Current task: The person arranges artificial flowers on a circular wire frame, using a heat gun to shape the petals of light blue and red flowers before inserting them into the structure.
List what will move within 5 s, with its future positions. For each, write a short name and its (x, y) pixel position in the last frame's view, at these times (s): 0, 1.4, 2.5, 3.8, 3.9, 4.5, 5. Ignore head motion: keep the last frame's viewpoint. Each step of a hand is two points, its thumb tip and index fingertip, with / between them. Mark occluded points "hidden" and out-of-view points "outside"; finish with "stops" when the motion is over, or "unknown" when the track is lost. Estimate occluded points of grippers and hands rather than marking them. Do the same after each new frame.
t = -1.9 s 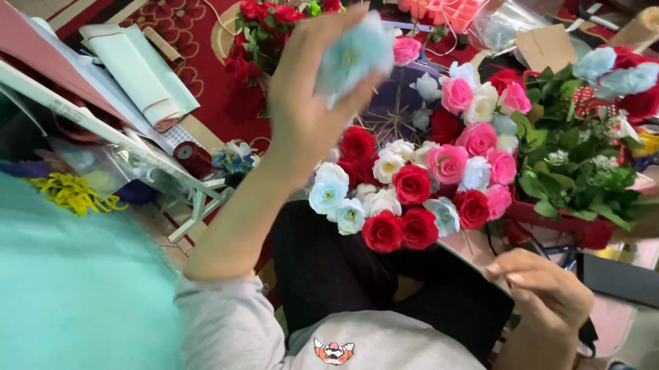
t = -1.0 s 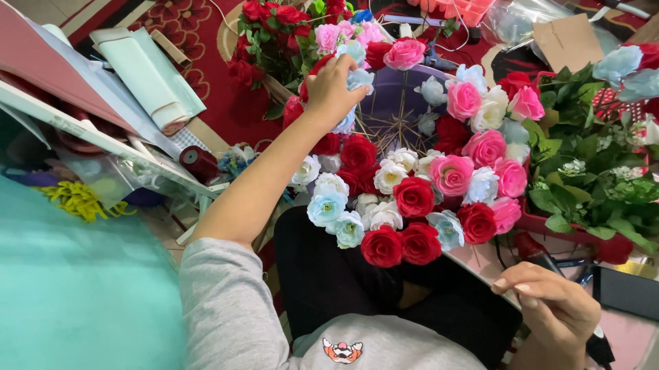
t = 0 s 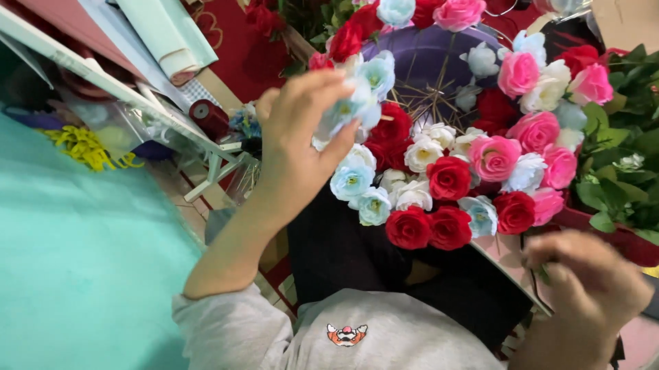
light blue artificial flower: (350, 108) (356, 141) (383, 156) stops
dark red artificial rose: (389, 121) (403, 109) (404, 124) (405, 122) (405, 121) (404, 126) (406, 128)
left hand: (360, 123)/(348, 87) (358, 154)/(353, 137) (369, 123)/(365, 128) (375, 98)/(376, 104) (377, 96)/(378, 102) (368, 103)/(360, 110) (385, 116)/(386, 99)
right hand: (550, 263)/(558, 239) (414, 106)/(404, 88) (424, 125)/(409, 107) (427, 128)/(410, 110) (425, 127)/(408, 109) (421, 131)/(404, 116) (433, 138)/(423, 103)

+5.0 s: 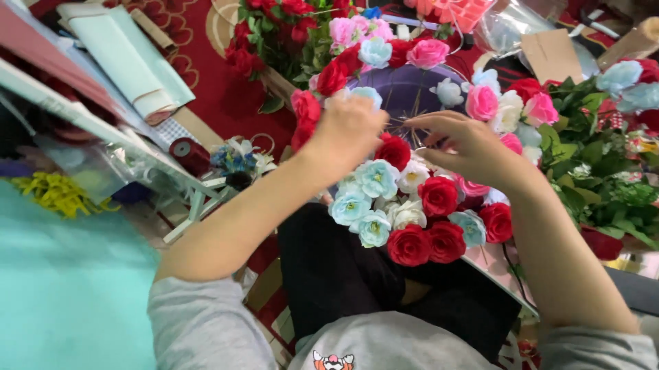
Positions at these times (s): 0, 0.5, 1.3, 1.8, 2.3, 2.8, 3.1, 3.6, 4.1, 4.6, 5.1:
left hand: (373, 142)/(373, 127) (456, 190)/(473, 178) (442, 212)/(454, 201) (435, 217)/(448, 208) (421, 215)/(432, 206) (407, 218)/(417, 209) (402, 219)/(412, 210) (405, 222)/(417, 214) (419, 229)/(431, 221) (416, 236)/(427, 227) (492, 244)/(502, 217)
right hand: (423, 158)/(410, 128) (552, 187)/(552, 167) (641, 282)/(626, 270) (647, 270)/(631, 257) (629, 101)/(629, 88) (568, 93)/(549, 89) (554, 98)/(554, 95) (576, 97)/(569, 87) (583, 110)/(586, 108) (622, 96)/(612, 83) (628, 159)/(625, 168)

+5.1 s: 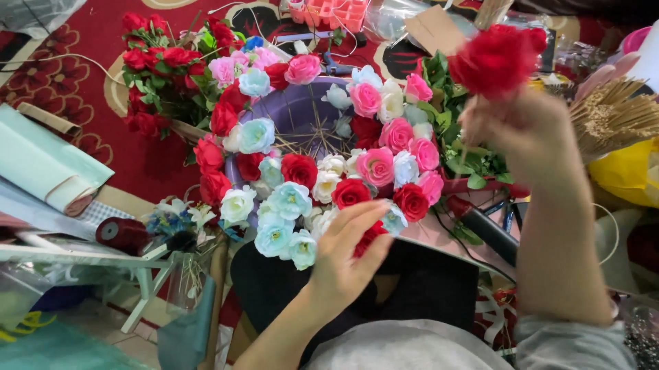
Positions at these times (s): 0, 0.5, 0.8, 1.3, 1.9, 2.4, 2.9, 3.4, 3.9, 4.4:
bright red artificial rose: (494, 62) (467, 196) (485, 232) (489, 244) (491, 264) (494, 270) (458, 248) (449, 240) (436, 209) (439, 197)
black and red heat gun: (488, 231) (488, 231) (488, 231) (488, 231) (488, 231) (488, 231) (488, 231) (500, 232) (538, 241) (495, 248)
left hand: (388, 237)/(389, 209) (429, 265)/(432, 240) (436, 281)/(441, 267) (459, 288)/(466, 276) (454, 296)/(456, 286) (461, 304)/(467, 295) (444, 278)/(445, 274) (442, 273)/(441, 271) (420, 263)/(425, 257) (406, 253)/(417, 241)
right hand: (477, 121)/(475, 131) (425, 244)/(435, 242) (443, 263)/(449, 261) (458, 269)/(458, 264) (448, 278)/(459, 264) (456, 285)/(461, 258) (532, 241)/(535, 231) (508, 260)/(519, 236) (518, 277)/(522, 256) (493, 311)/(474, 264)

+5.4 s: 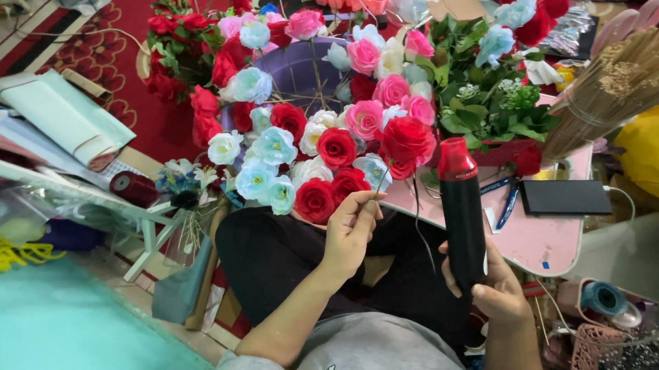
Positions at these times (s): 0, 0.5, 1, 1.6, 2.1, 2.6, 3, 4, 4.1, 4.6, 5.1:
bright red artificial rose: (408, 141) (384, 130) (385, 139) (410, 156) (406, 165) (404, 172) (407, 170) (396, 185) (397, 187) (391, 194) (379, 196)
black and red heat gun: (462, 219) (442, 234) (449, 245) (471, 239) (466, 255) (478, 244) (483, 247) (469, 266) (472, 264) (467, 272) (478, 264)
left hand: (373, 205)/(385, 195) (350, 203)/(360, 192) (350, 211)/(359, 200) (367, 217)/(377, 200) (360, 222)/(370, 207) (357, 224)/(368, 211) (363, 228)/(371, 213) (369, 229)/(378, 207) (370, 229)/(379, 208) (373, 219)/(383, 209) (360, 218)/(368, 209)
right hand: (476, 287)/(464, 229) (464, 293)/(458, 231) (476, 303)/(465, 242) (495, 309)/(494, 245) (495, 310)/(488, 248) (507, 309)/(503, 245) (502, 310)/(501, 246) (497, 316)/(488, 253) (501, 315)/(493, 254) (498, 316)/(488, 257) (512, 317)/(508, 258)

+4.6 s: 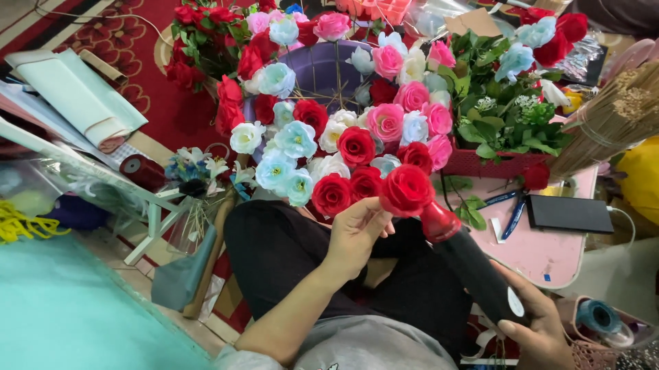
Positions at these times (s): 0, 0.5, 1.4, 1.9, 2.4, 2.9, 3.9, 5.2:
bright red artificial rose: (406, 190) (395, 191) (375, 206) (376, 220) (372, 213) (369, 222) (364, 221) (381, 234)
black and red heat gun: (475, 269) (489, 263) (465, 270) (454, 265) (457, 254) (451, 259) (450, 263) (456, 265)
left hand: (387, 213)/(397, 205) (375, 211)/(382, 202) (342, 208)/(352, 199) (344, 211)/(355, 206) (339, 213)/(351, 210) (340, 219)/(352, 211) (337, 220)/(347, 215) (351, 234)/(361, 228)
right hand: (499, 317)/(492, 261) (513, 318)/(512, 263) (497, 324)/(492, 265) (485, 320)/(481, 261) (483, 312)/(485, 253) (479, 314)/(476, 256) (479, 318)/(477, 260) (486, 320)/(481, 262)

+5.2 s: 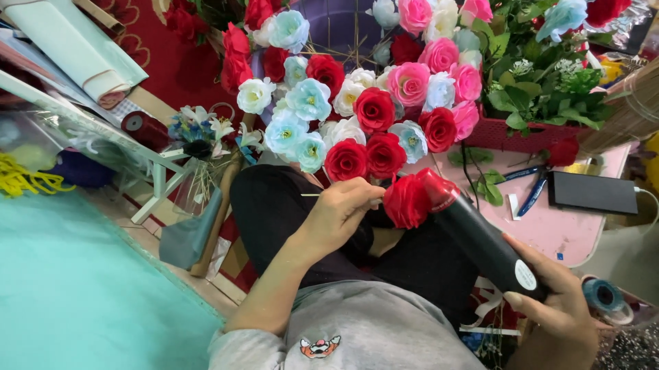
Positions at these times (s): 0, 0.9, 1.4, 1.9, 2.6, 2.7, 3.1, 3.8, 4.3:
bright red artificial rose: (407, 201) (396, 201) (383, 197) (389, 201) (382, 185) (381, 180) (387, 188) (384, 183) (380, 183)
black and red heat gun: (480, 238) (476, 246) (455, 254) (466, 234) (467, 245) (465, 248) (456, 252) (469, 233) (469, 235)
left hand: (373, 200)/(385, 195) (360, 199)/(378, 193) (359, 190)/(367, 183) (361, 199)/(372, 193) (354, 191)/(366, 182) (354, 188)/(364, 179) (360, 186)/(370, 179) (357, 191)/(367, 179) (353, 187)/(363, 180)
right hand: (507, 295)/(507, 236) (505, 296)/(499, 240) (487, 301)/(480, 245) (495, 290)/(495, 233) (493, 293)/(490, 238) (495, 296)/(487, 240) (485, 298)/(483, 242) (494, 291)/(498, 233) (497, 288)/(496, 231)

